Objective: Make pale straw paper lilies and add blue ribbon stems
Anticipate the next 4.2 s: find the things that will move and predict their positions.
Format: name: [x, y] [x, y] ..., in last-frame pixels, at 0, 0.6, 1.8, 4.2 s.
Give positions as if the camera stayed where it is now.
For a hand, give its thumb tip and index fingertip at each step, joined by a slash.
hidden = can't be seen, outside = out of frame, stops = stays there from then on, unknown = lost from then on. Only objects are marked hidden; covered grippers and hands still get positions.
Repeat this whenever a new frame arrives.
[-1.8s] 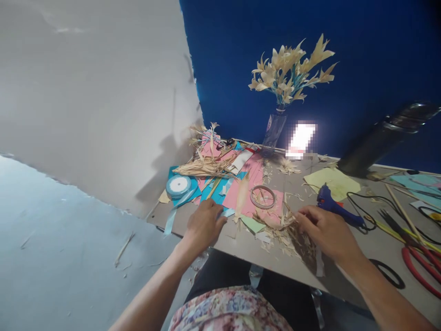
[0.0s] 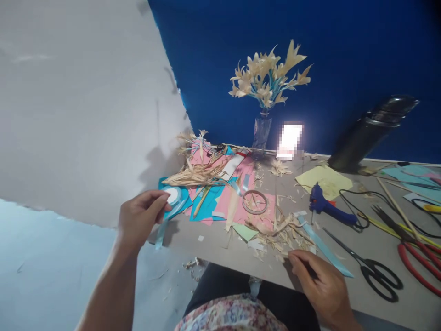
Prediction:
long light blue ribbon strip: [325, 248] [325, 248] [325, 248] [322, 237]
left hand: [168, 194]/[168, 195] [183, 204]/[186, 204] unknown
right hand: [293, 257]/[289, 259] [290, 259]/[288, 259] [291, 257]/[290, 258] [335, 257]/[334, 257]

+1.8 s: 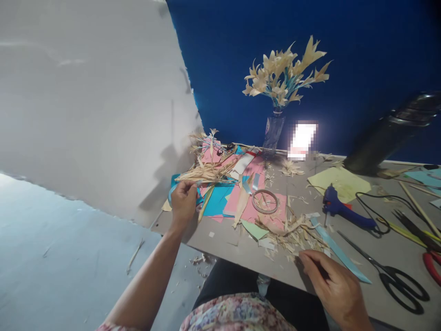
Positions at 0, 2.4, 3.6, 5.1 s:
long light blue ribbon strip: [338, 251] [337, 240] [309, 247] [333, 240]
right hand: [304, 258]/[302, 259] [351, 260]/[349, 261] [318, 274]/[318, 286] [321, 245]/[319, 261]

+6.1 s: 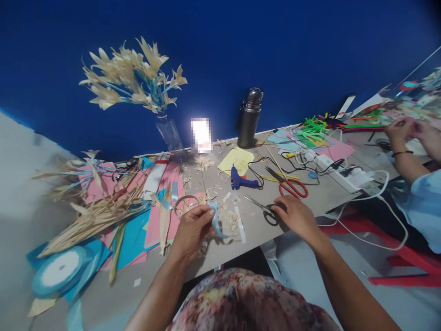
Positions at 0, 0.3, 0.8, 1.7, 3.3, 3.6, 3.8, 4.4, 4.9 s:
long light blue ribbon strip: [216, 221] [216, 225] [215, 211] [215, 175] [221, 202] [221, 203] [219, 200] [211, 173] hidden
blue hot glue gun: [240, 181] [240, 181] [240, 180] [263, 157] hidden [251, 192] [250, 189] [261, 168] [249, 150]
left hand: [219, 211]/[215, 214] [218, 214]/[215, 216] [215, 197]/[210, 200] [219, 164]/[215, 169] [228, 190]/[225, 185] [228, 191]/[225, 185] [226, 191]/[224, 180] [222, 166]/[224, 163] [229, 156]/[226, 155]
right hand: [275, 204]/[275, 204] [280, 179]/[278, 182] [246, 186]/[246, 180] [267, 162]/[262, 168] unknown

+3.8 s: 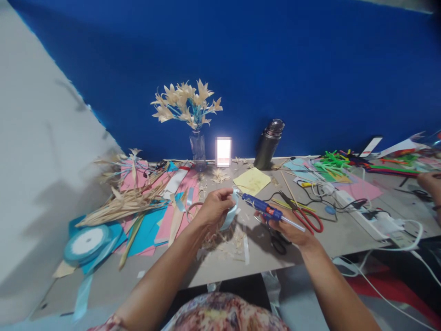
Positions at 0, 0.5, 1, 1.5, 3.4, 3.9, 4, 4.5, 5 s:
long light blue ribbon strip: [231, 211] [226, 186] hidden hidden hidden hidden hidden hidden [239, 169]
blue hot glue gun: [262, 207] [275, 189] [266, 168] [252, 164] [251, 167] [255, 165] [252, 168] [264, 167] [264, 201]
left hand: [239, 204]/[238, 194] [238, 181]/[239, 179] [245, 174]/[242, 173] unknown
right hand: [266, 221]/[256, 211] [276, 202]/[269, 200] [266, 178]/[264, 184] [251, 170]/[253, 179] [251, 173]/[254, 181] [253, 173]/[254, 180] [253, 174]/[254, 180] [259, 173]/[258, 175] [268, 209]/[265, 202]

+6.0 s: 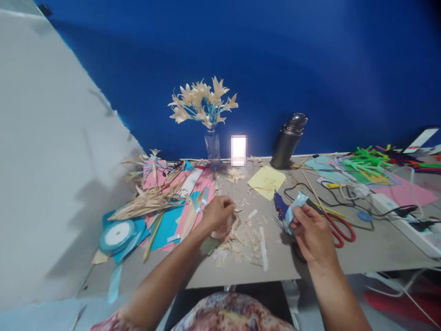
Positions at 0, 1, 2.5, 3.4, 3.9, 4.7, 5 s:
long light blue ribbon strip: [294, 210] [254, 199] [251, 207] [249, 199] [243, 200] stops
pale straw lily sprig: [233, 238] [234, 254] [238, 254] [239, 253] [237, 255] [242, 250] [242, 250]
left hand: [233, 208]/[235, 211] [255, 205]/[244, 199] [251, 190]/[246, 194] [251, 193]/[242, 194] [245, 196]/[236, 197] stops
right hand: [290, 207]/[293, 211] [253, 195]/[252, 195] [249, 201]/[247, 198] [250, 202]/[247, 201] [244, 204]/[241, 202] [246, 199]/[244, 202] [246, 200]/[244, 200]

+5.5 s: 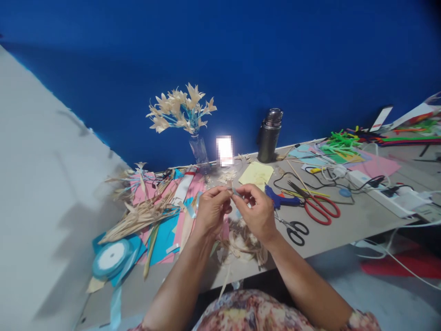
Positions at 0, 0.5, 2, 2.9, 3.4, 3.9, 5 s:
long light blue ribbon strip: [234, 195] [236, 198] [235, 202] [240, 205] [249, 212] [238, 219] [221, 212]
pale straw lily sprig: [241, 245] [242, 241] [244, 244] [246, 249] [272, 265] [264, 268] [249, 268]
left hand: [235, 193]/[229, 197] [237, 193]/[226, 199] [233, 197]/[226, 204] [236, 201]/[236, 194] [195, 206]/[195, 230] [216, 218]/[215, 219] [214, 200]/[209, 203]
right hand: [236, 195]/[236, 195] [239, 196]/[237, 195] [239, 201]/[233, 199] [242, 192]/[235, 190] [247, 190]/[245, 189] [235, 195]/[232, 192] [223, 220]/[214, 206]

